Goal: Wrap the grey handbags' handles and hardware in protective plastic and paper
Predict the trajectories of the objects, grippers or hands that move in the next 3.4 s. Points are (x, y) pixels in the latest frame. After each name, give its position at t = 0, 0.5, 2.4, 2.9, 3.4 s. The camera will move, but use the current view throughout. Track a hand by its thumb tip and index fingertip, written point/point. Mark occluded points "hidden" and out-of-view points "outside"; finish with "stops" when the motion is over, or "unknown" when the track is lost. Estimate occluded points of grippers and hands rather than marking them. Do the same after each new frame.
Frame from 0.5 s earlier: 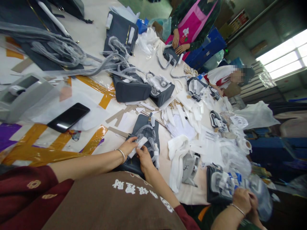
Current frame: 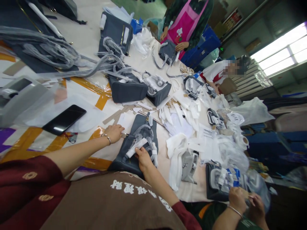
left hand: (123, 133)/(125, 131) (131, 145)/(130, 146) unknown

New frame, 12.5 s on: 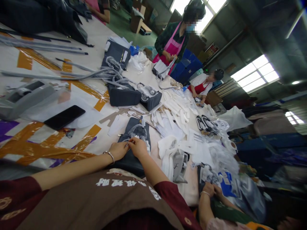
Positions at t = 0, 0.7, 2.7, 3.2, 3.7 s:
right hand: (129, 143)/(129, 143) (131, 148)/(126, 144) (146, 149)/(149, 147) (151, 151)/(149, 154) (148, 157)/(146, 159)

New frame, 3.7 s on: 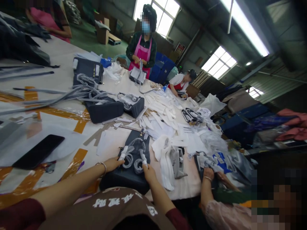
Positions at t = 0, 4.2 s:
left hand: (125, 161)/(122, 160) (216, 168)/(213, 170)
right hand: (145, 164)/(143, 167) (209, 151)/(206, 146)

